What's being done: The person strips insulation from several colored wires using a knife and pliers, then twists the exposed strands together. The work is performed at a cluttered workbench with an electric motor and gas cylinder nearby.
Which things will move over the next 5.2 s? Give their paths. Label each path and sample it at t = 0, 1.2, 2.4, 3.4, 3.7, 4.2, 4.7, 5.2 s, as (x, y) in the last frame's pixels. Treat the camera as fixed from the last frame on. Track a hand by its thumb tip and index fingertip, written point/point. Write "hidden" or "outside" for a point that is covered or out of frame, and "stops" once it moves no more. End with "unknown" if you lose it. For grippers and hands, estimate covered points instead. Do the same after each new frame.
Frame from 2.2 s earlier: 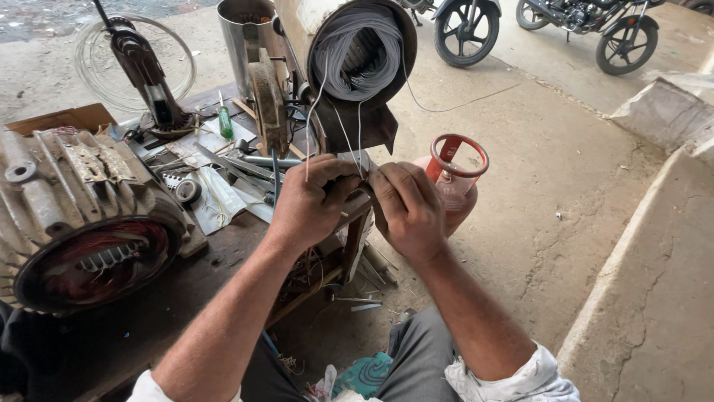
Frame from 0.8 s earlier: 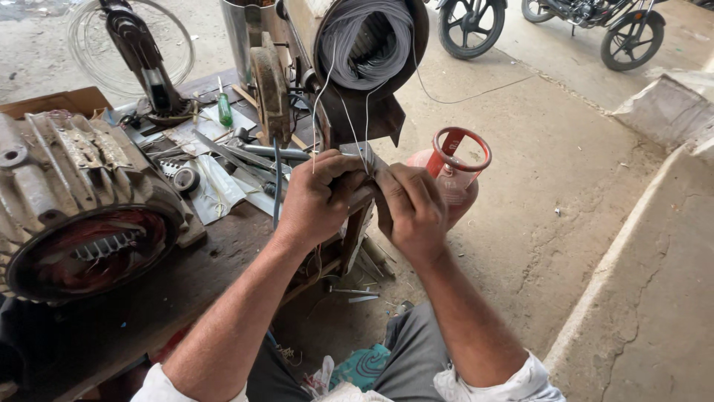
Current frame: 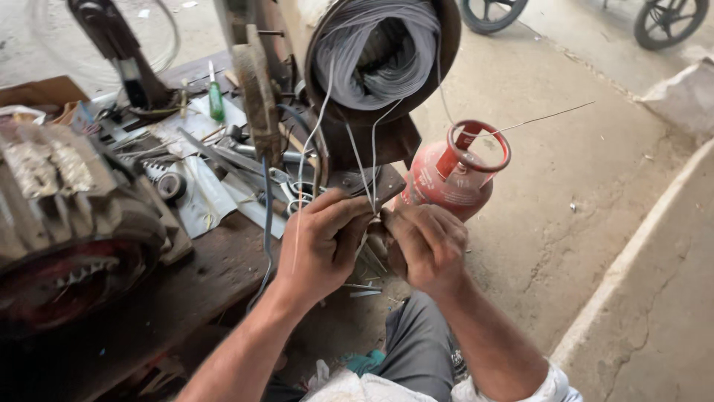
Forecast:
yellow insulated wire: hidden hidden (335, 261) (318, 258) (348, 233) hidden hidden hidden
white motor lead wire: (306, 151) (306, 151) (306, 151) (306, 151) (306, 151) (306, 151) (308, 125) (363, 149)
pair of white motor lead wires: (369, 184) (365, 191) (393, 180) (376, 171) stops
left hand: (362, 216)/(373, 203) (359, 224)/(365, 211) (303, 244)/(306, 222) (314, 261)/(311, 255) (298, 259)/(295, 253) (329, 247)/(338, 224) (334, 253)/(348, 243) (350, 230)/(363, 217)
right hand: (386, 226)/(392, 214) (393, 230)/(399, 213) (430, 200)/(426, 215) (334, 249)/(321, 234) (331, 238)/(331, 227) (328, 241)/(343, 230) (280, 152)/(305, 154) (389, 212)/(391, 198)

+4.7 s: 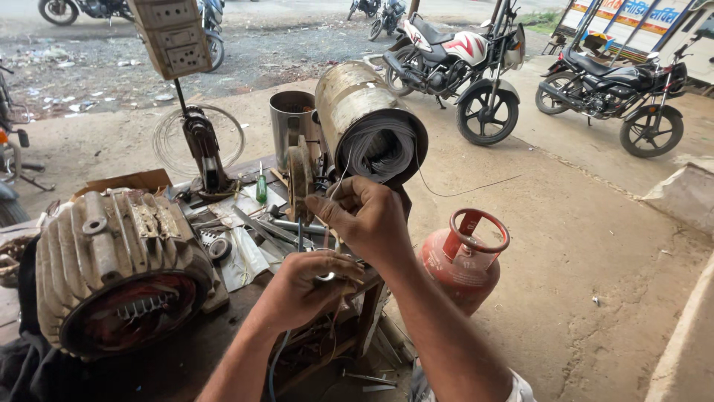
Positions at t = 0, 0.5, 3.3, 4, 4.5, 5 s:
white motor lead wire: (336, 188) (370, 203) hidden (375, 191) (372, 189) (370, 187)
left hand: (348, 286)/(359, 278) (360, 264)/(370, 254) (388, 219)/(394, 218) (379, 240)/(387, 234) (377, 239)/(384, 235) (375, 231)/(377, 232)
right hand: (317, 203)/(332, 210) (388, 247)/(389, 239) (420, 225)/(413, 223) (401, 234)/(402, 218) (398, 234)/(399, 228) (391, 242)/(389, 232)

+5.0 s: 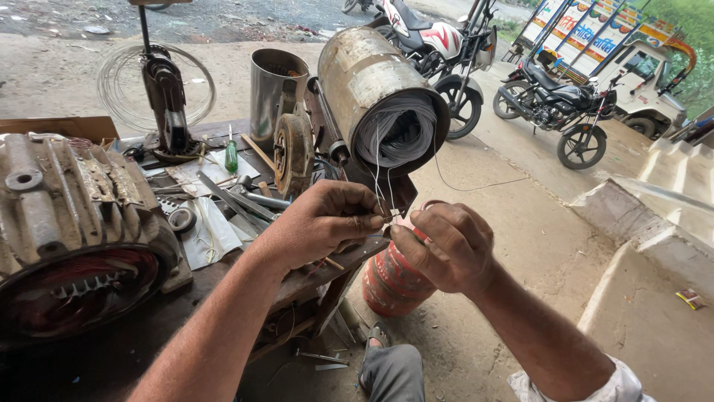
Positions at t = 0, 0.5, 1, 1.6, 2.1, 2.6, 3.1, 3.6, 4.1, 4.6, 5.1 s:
yellow insulated wire: (386, 220) (385, 214) (396, 213) (397, 211) (399, 214) (400, 214) (396, 214) (400, 216) (398, 215) stops
left hand: (382, 225)/(383, 225) (385, 223)/(388, 218) (385, 217)/(392, 210) (389, 214)/(394, 206) (391, 216)/(398, 207) (388, 216)/(396, 209) (386, 216)/(393, 209) (389, 218)/(396, 208) (387, 219)/(393, 212) stops
right hand: (397, 237)/(398, 227) (396, 230)/(396, 208) (423, 205)/(428, 208) (409, 210)/(405, 217) (408, 218)/(414, 210) (422, 221)/(424, 213) (413, 213)/(413, 204) (414, 212)/(407, 224) (411, 225)/(416, 212) (415, 216)/(414, 207) (407, 208)/(409, 211)

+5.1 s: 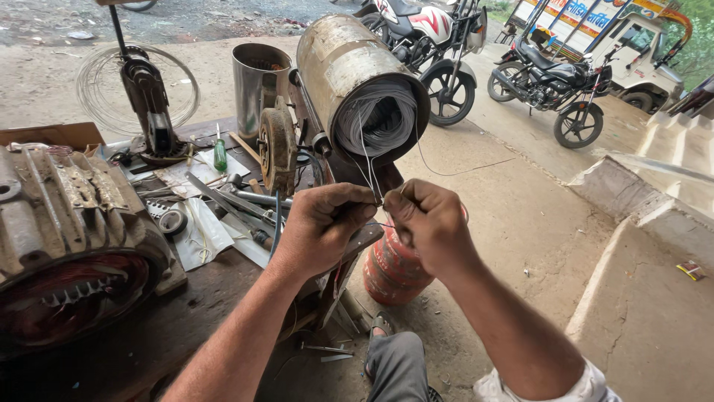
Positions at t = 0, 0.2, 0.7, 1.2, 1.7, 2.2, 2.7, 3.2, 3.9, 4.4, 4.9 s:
yellow insulated wire: (378, 204) (378, 205) (375, 203) (354, 212) stops
red insulated wire: hidden hidden hidden (326, 237) (328, 251) (355, 228) hidden hidden (439, 223) (436, 217) (435, 215)
long white motor lead wire: (446, 174) (446, 174) (446, 174) (446, 174) (446, 174) (446, 174) (446, 174) (436, 148) (401, 193) (403, 188) (402, 183)
left hand: (368, 208)/(374, 203) (367, 209)/(371, 203) (366, 210)/(373, 204) (332, 208)/(336, 177) (250, 243)/(252, 216) (327, 262)/(339, 250) (327, 236)/(337, 234) (381, 274)/(387, 266) (409, 231)/(420, 220) (399, 209)/(409, 194) (398, 207)/(403, 197)
right hand: (392, 194)/(394, 198) (403, 188)/(407, 187) (382, 204)/(388, 198) (344, 291)/(348, 288) (295, 306)/(301, 294) (415, 249)/(415, 250) (431, 178)/(448, 164) (449, 158)/(452, 159) (418, 247)/(411, 234) (410, 243)/(403, 220) (407, 228)/(398, 223)

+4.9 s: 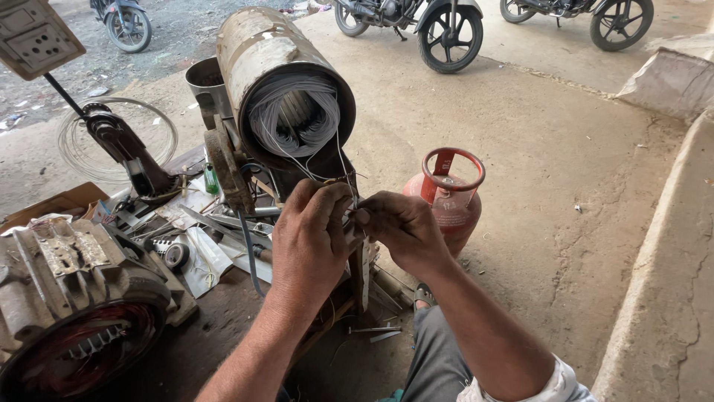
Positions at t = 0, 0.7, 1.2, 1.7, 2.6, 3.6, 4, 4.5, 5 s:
left hand: (339, 204)/(343, 191) (347, 212)/(350, 204) (350, 212)/(358, 203) (348, 212)/(358, 203) (348, 218)/(357, 209) (350, 217)/(354, 212) stops
right hand: (363, 220)/(355, 216) (375, 213)/(379, 196) (365, 215)/(370, 209) (390, 222)/(409, 206) (378, 219)/(384, 207) (363, 223)/(376, 215) (376, 220)/(368, 219) (368, 223)/(374, 217) (368, 234)/(392, 228)

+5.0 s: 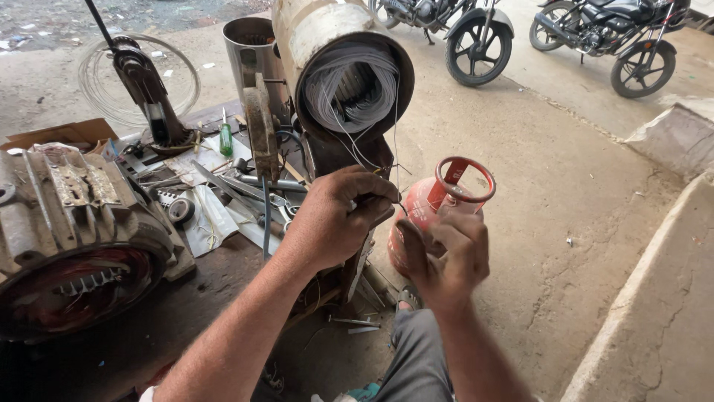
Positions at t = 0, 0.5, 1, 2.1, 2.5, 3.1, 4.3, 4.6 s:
dark metal pliers: hidden hidden (252, 216) (265, 253) (328, 295) (450, 284) (256, 193) (235, 207)
blue insulated wire: hidden hidden (348, 196) (348, 196) (349, 198) (351, 201) (348, 210) (344, 214)
yellow insulated wire: (377, 171) (377, 171) (377, 171) (377, 171) (377, 171) (377, 171) (320, 196) (318, 195)
red insulated wire: (399, 204) (398, 206) (348, 194) (348, 194) (348, 194) (348, 194) (335, 198) (333, 198)
long white motor lead wire: (397, 162) (398, 173) (381, 172) (381, 172) (381, 172) (381, 172) (363, 167) (359, 167)
left hand: (390, 204)/(394, 196) (389, 203)/(397, 193) (218, 261)/(200, 223) (306, 359)/(313, 351) (334, 293)/(335, 281) (365, 231)/(365, 210) (328, 205)/(349, 203) (325, 205)/(339, 200)
right hand: (403, 225)/(428, 223) (415, 215)/(409, 222) (362, 244)/(362, 250) (368, 241)/(370, 241) (370, 340)/(372, 330) (422, 316)/(416, 304) (402, 206)/(406, 209) (395, 207)/(405, 208)

